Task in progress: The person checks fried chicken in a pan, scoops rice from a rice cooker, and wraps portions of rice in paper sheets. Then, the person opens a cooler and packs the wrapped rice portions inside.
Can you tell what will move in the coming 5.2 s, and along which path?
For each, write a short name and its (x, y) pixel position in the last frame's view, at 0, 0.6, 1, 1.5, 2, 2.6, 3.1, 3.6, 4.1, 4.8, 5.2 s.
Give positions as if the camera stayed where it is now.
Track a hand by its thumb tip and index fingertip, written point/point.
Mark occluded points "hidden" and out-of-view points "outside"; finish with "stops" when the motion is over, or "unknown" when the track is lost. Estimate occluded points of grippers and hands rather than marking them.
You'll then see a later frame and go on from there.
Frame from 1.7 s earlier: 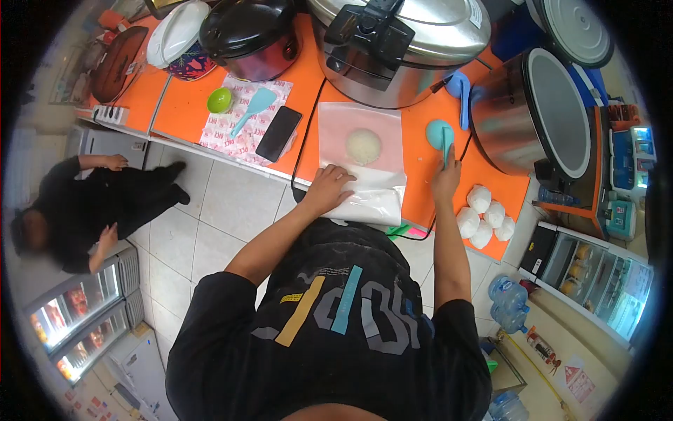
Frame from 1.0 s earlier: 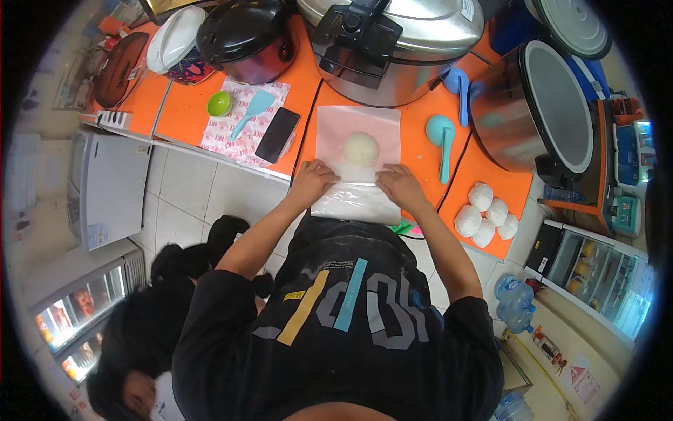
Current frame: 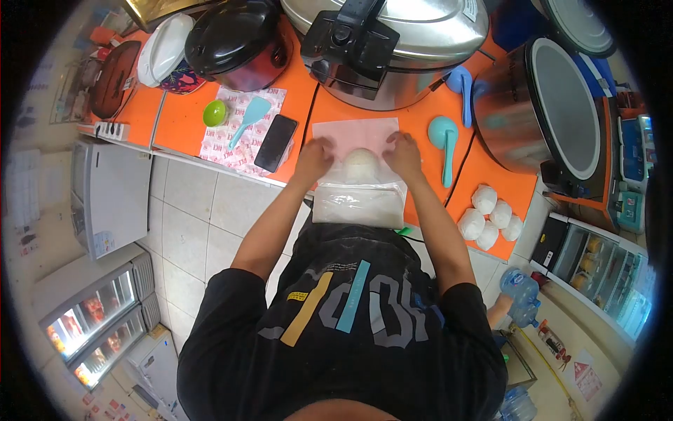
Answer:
rice portion in white paper: (361, 163) (360, 160) (359, 166) (361, 167) (361, 175) (361, 164) (364, 161) (365, 163) (365, 160) (475, 230) (494, 242)
stack of white paper sheets: (359, 204) (359, 204) (359, 204) (359, 204) (359, 204) (359, 204) (359, 204) (359, 204) (359, 204) (373, 202) (365, 191)
left hand: (335, 154)/(330, 143) (342, 144)/(341, 136) (331, 176)/(333, 172) (333, 168)/(338, 163) (338, 178)/(342, 170) (342, 163)/(343, 161) (346, 155)/(347, 138) (347, 166)/(345, 165) (350, 156)/(353, 152) (379, 216)/(371, 185) (365, 222)/(368, 190)
right hand: (388, 147)/(392, 137) (382, 142)/(379, 136) (391, 173)/(386, 168) (392, 178)/(387, 173) (385, 189)/(383, 176) (386, 172)/(384, 168) (383, 163)/(389, 152) (374, 164)/(377, 160) (360, 157)/(365, 146) (492, 231)/(488, 233) (510, 244)/(504, 247)

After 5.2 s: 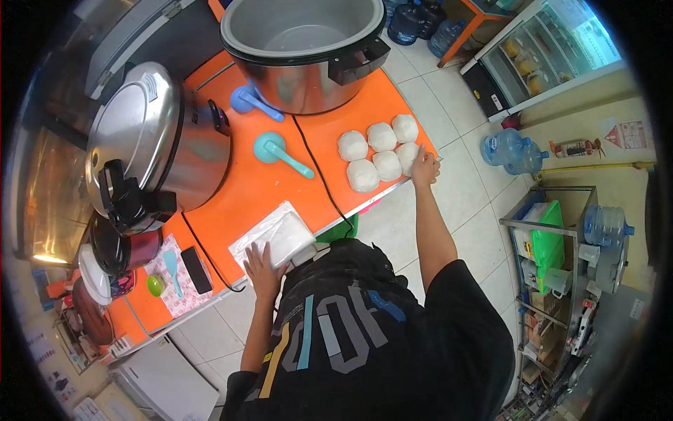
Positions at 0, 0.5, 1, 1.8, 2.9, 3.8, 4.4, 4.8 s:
stack of white paper sheets: (273, 241) (269, 238) (243, 216) (239, 225) stops
left hand: (288, 263)/(265, 243) (280, 261)/(260, 237) (243, 247)/(220, 224) (261, 260)/(259, 250) (439, 196)/(439, 203) (443, 172)/(444, 174) (440, 107)/(439, 107) (438, 104)/(435, 105)
right hand: (420, 144)/(425, 150) (300, 247)/(290, 228) (251, 229)/(245, 208) (309, 156)/(302, 165) (444, 109)/(441, 117) outside unknown

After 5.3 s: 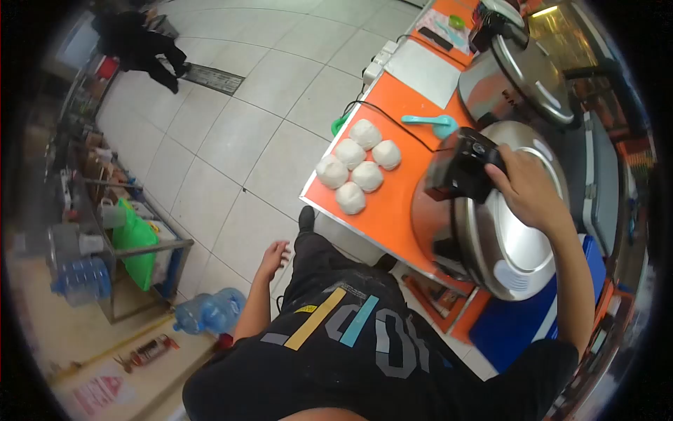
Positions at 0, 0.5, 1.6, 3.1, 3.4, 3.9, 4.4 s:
rice portion in white paper: (332, 172) (333, 171) (335, 184) (333, 192) (337, 182) (312, 128) (286, 131)
rice portion in white paper: (365, 134) (365, 134) (365, 134) (368, 136) (355, 130) (303, 130) (280, 146)
rice portion in white paper: (350, 198) (350, 198) (360, 204) (371, 207) stops
left hand: (286, 239)/(289, 241) (327, 155)/(332, 151) (337, 169)/(340, 173) (375, 136)/(386, 124) (353, 139)/(366, 132) (318, 111)/(326, 127) (287, 116)/(304, 133)
right hand: (491, 170)/(498, 156) (400, 212)/(420, 197) (358, 198)/(367, 195) (341, 187)/(347, 190) (345, 177)/(354, 188) (309, 123)/(337, 128) (292, 127)/(328, 118)

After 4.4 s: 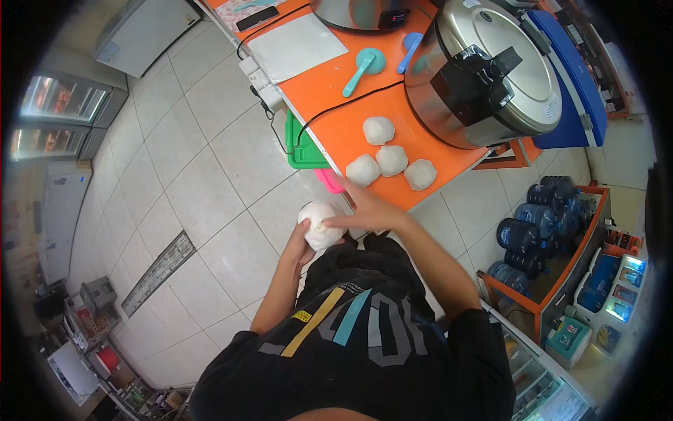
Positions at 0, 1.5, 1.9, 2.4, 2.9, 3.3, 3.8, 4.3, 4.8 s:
rice portion in white paper: (320, 223) (575, 188) (587, 164) (593, 168) (593, 172) (591, 174) (593, 163) stops
rice portion in white paper: (329, 236) (575, 193) (585, 162) (587, 160) (585, 164) (582, 166) (584, 157) stops
rice portion in white paper: (363, 171) (576, 177) (564, 110) stops
left hand: (305, 215)/(322, 203) (578, 170)/(572, 177) (590, 156)/(578, 152) (597, 172)/(582, 158) (597, 178)/(582, 161) (597, 180)/(579, 167) (599, 169)/(581, 157) (599, 163)/(581, 152) unknown
right hand: (332, 217)/(333, 172) (573, 175)/(575, 172) (558, 113)/(561, 101) (596, 94)/(592, 76) (578, 71)/(571, 67) (590, 100)/(587, 92) (596, 102)/(590, 89) (594, 97)/(587, 92) (557, 32)/(545, 28)

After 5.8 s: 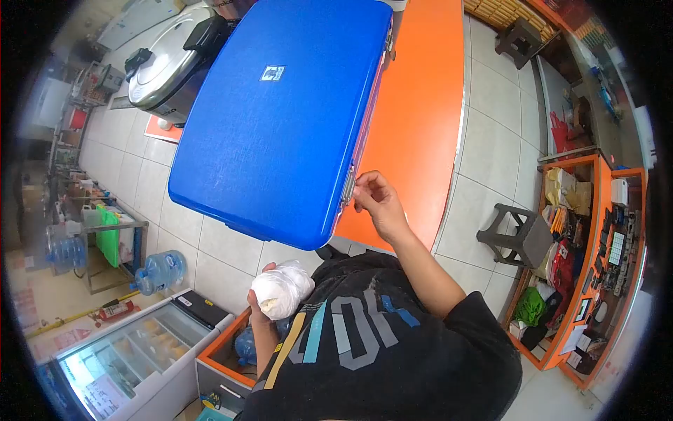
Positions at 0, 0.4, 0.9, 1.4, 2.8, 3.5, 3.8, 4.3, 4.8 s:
rice portion in white paper: (276, 294) (276, 293) (280, 291) (277, 292) hidden (251, 97) (314, 60) (318, 100) (321, 49)
rice portion in white paper: (298, 281) (299, 281) (301, 277) (298, 279) hidden hidden (268, 80) (283, 97) (295, 101)
blue cooler lid: (276, 114) (276, 114) (278, 111) (280, 114) hidden (158, 92) stops
right hand: (356, 185)/(358, 181) (399, 44)/(391, 43) (387, 26)/(392, 37) (371, 113)/(377, 97) unknown

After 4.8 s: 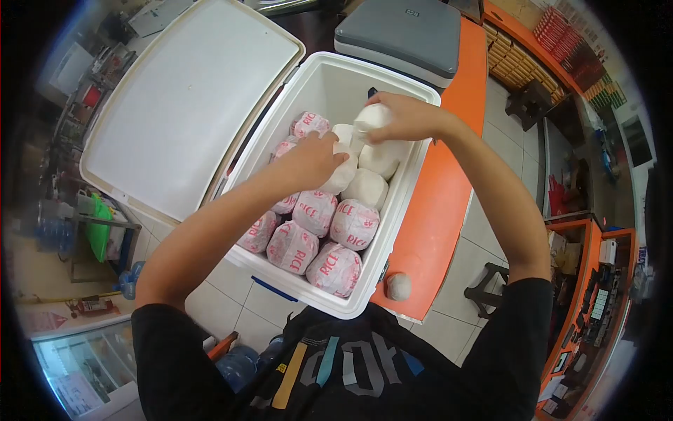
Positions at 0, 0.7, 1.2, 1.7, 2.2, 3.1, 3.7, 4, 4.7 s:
rice portion in white paper: (373, 123) (350, 95) hidden hidden hidden hidden hidden hidden hidden
rice portion in white paper: (335, 168) (339, 155) (338, 151) (341, 152) (338, 155) (337, 161) (329, 166) (327, 172) (326, 165)
rice portion in white paper: (397, 286) (397, 286) (397, 286) (397, 286) (397, 286) (397, 286) (448, 220) (365, 177) (363, 186)
left hand: (344, 158)/(336, 138) (334, 158)/(337, 140) (336, 161)/(340, 142) (342, 166)/(348, 143) (331, 167)/(337, 144) (330, 166)/(335, 145) (320, 172)/(325, 152) stops
right hand: (373, 138)/(372, 108) (347, 97)/(343, 83) (329, 137)/(326, 116) (332, 143)/(329, 141) (344, 141)/(343, 141) (427, 189)/(427, 172) (435, 229)/(447, 197) (364, 189)/(371, 155) (385, 184)/(379, 156)

